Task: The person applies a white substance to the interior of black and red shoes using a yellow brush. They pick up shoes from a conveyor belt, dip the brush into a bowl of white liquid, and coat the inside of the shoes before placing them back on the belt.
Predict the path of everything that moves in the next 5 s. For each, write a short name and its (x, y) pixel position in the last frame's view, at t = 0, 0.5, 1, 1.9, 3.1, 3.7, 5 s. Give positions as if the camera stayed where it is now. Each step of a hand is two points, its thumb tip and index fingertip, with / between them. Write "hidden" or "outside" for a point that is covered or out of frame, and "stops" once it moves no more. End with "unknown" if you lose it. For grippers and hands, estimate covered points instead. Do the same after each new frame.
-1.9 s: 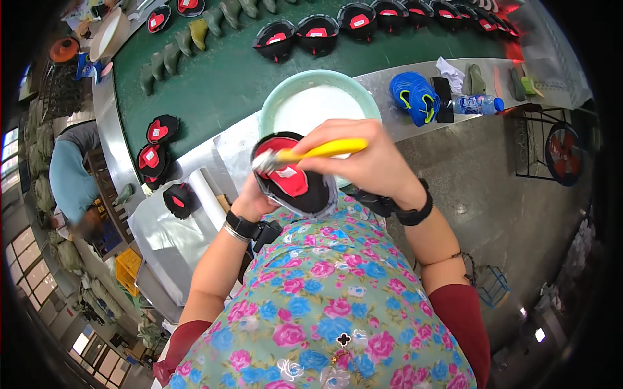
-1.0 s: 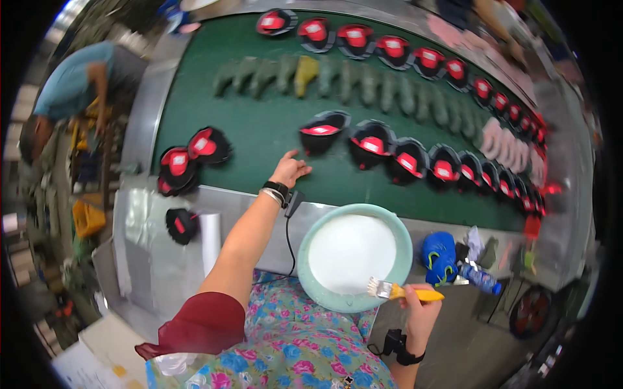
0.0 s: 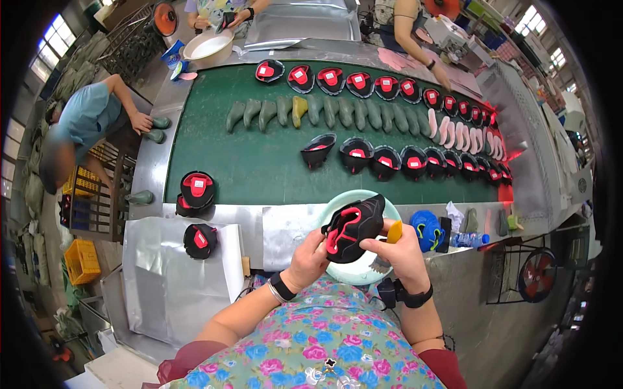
yellow-handled brush: (393, 233) (354, 268) (375, 247) (392, 253) (404, 239) (399, 241) (353, 271)
black and red shoe upper: (352, 229) (337, 254) (321, 288) (353, 240) (306, 192) (317, 155) (317, 155)
black and red shoe upper: (198, 188) (198, 188) (198, 188) (198, 188) (198, 188) (207, 188) (321, 269)
left hand: (328, 251)/(334, 235) (311, 266)/(330, 232) (298, 291)/(308, 267) (334, 244)/(334, 218) (289, 199)/(298, 194) (237, 187)/(226, 175) (308, 284)/(315, 254)
right hand: (361, 247)/(361, 231) (343, 282)/(341, 265) (370, 246)/(374, 245) (391, 248)/(392, 252) (404, 237)/(404, 238) (405, 233)/(403, 239) (339, 278)/(344, 270)

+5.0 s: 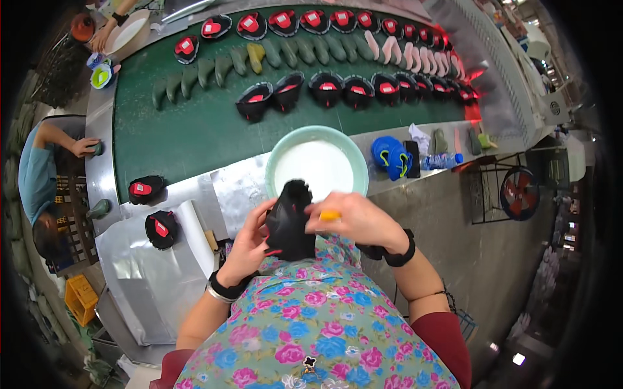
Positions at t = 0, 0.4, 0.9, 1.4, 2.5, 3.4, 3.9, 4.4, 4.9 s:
yellow-handled brush: (329, 215) (337, 185) (344, 175) (358, 196) (358, 173) (305, 161) (298, 194) (338, 182) (332, 185)
black and red shoe upper: (290, 222) (293, 231) (319, 201) (315, 171) (223, 121) (247, 103) stops
black and red shoe upper: (146, 190) (146, 190) (146, 190) (146, 190) (146, 190) (186, 143) (252, 185) (267, 264) (284, 211)
left hand: (283, 241)/(282, 206) (277, 241)/(276, 215) (294, 201)/(294, 184) (291, 189)/(283, 159) (219, 144)/(213, 131) (186, 160)/(173, 154) (254, 207)/(239, 158) (259, 271)/(267, 248) (264, 210)/(271, 201)
right hand: (314, 227)/(319, 216) (333, 184)/(336, 181) (346, 181)/(348, 173) (357, 186)/(357, 193) (360, 168)/(362, 171) (289, 154)/(290, 163) (274, 219)/(272, 193) (333, 177)/(337, 180) (329, 190)/(330, 182)

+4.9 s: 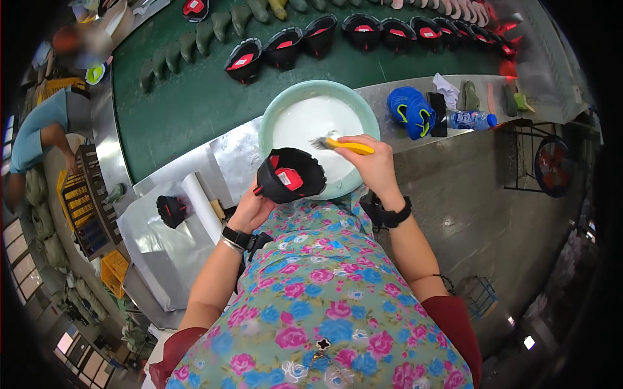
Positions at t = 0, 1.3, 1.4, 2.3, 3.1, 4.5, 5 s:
yellow-handled brush: (343, 146) (305, 146) (323, 125) (335, 132) (225, 178) (393, 198) (393, 189)
black and red shoe upper: (290, 176) (291, 182) (294, 171) (221, 73) stops
black and red shoe upper: (172, 211) (172, 211) (172, 211) (172, 211) (203, 142) (392, 158) (392, 148)
green shoe last: (221, 24) (221, 24) (221, 24) (221, 24) (221, 24) (230, 18) (226, 11)
left hand: (269, 176)/(278, 164) (277, 152)/(301, 156) (279, 153)/(297, 158) (207, 141)/(211, 136) (186, 164)/(177, 148) (228, 34)/(221, 32) (227, 30)/(222, 24)
right hand: (338, 152)/(340, 142) (304, 160)/(299, 145) (318, 130)/(323, 123) (338, 123)/(340, 131) (216, 185)/(198, 175) (372, 182)/(385, 167) (371, 174)/(383, 160)

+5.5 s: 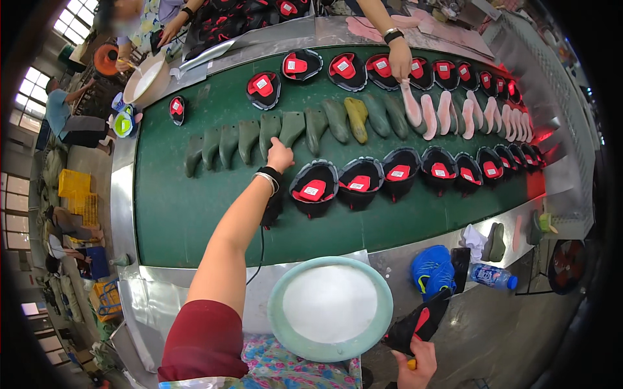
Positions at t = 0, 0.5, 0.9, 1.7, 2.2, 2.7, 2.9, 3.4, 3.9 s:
yellow-handled brush: (412, 364) outside (351, 359) (327, 348) (338, 360) (339, 359) (273, 371) (370, 357) (356, 368)
black and red shoe upper: (419, 323) (318, 362) outside (295, 350) (291, 342) (271, 346) (276, 363) (234, 243) (270, 194)
green shoe last: (290, 129) (309, 128) stops
left hand: (290, 148)/(278, 141) (304, 368)/(323, 337) outside/(266, 380) (279, 337)/(288, 319) (282, 334)/(281, 304) (261, 319)/(275, 323) (272, 325)/(283, 336) (230, 248)/(232, 233) (237, 235)/(242, 227)
right hand: (395, 349)/(410, 339) (315, 387)/(326, 376) (350, 351)/(353, 343) (326, 355)/(331, 344) (336, 358)/(340, 356) (337, 360)/(342, 353) (273, 376)/(275, 367) (373, 354)/(375, 354) (354, 370)/(356, 363)

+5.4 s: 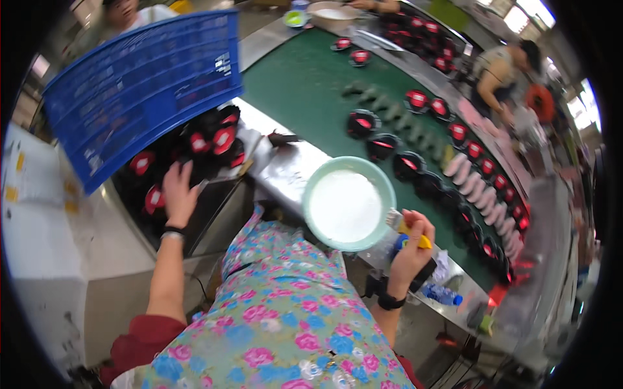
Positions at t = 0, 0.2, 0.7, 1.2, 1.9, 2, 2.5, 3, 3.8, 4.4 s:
yellow-handled brush: (410, 230) (394, 211) (389, 234) (361, 175) (370, 213) (369, 219) (370, 200) (352, 163) (342, 156) (337, 146)
black and red shoe upper: hidden (297, 123) (306, 121) (315, 147) (238, 154) (238, 154) (238, 154) (238, 154) (238, 154) hidden
black and red shoe upper: hidden hidden (268, 100) (268, 100) (268, 100) (268, 100) (289, 118) (253, 72) (225, 96) hidden
left hand: (195, 187)/(189, 163) (272, 173)/(282, 145) (304, 131)/(308, 110) (301, 133)/(301, 124) (359, 131)/(353, 132) (352, 130)/(346, 131) (279, 125)/(281, 113) (242, 83)/(235, 75) (239, 70)/(237, 63) (279, 68)/(271, 62)
right hand: (420, 222)/(412, 214) (403, 205)/(396, 200) (400, 225)/(395, 224) (364, 167)/(361, 167) (372, 205)/(370, 204) (371, 210)/(370, 209) (371, 192)/(370, 190) (352, 153)/(351, 153) (343, 145)/(342, 148) (336, 142)/(337, 143)

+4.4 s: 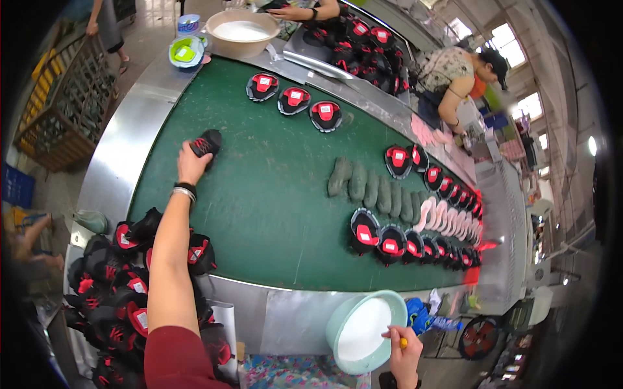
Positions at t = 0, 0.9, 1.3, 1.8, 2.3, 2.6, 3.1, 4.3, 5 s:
yellow-handled brush: (399, 340) outside outside (387, 353) (384, 343) (405, 354) (410, 372) (414, 348) (409, 339)
black and red shoe upper: (205, 146) outside outside outside (364, 367) (385, 368) (395, 351) (321, 226) (334, 209)
left hand: (214, 155)/(198, 143) (306, 382)/(324, 346) outside/(342, 375) outside/(307, 386) (330, 364)/(328, 347) (353, 364)/(354, 348) (354, 352)/(364, 331) (299, 237)/(290, 222) (315, 223)/(309, 212)
right hand: (394, 333)/(392, 331) outside outside (386, 351)/(385, 350) (380, 346)/(383, 340) (403, 358)/(407, 351) (411, 370)/(408, 368) (417, 345)/(416, 345) (410, 338)/(410, 339)

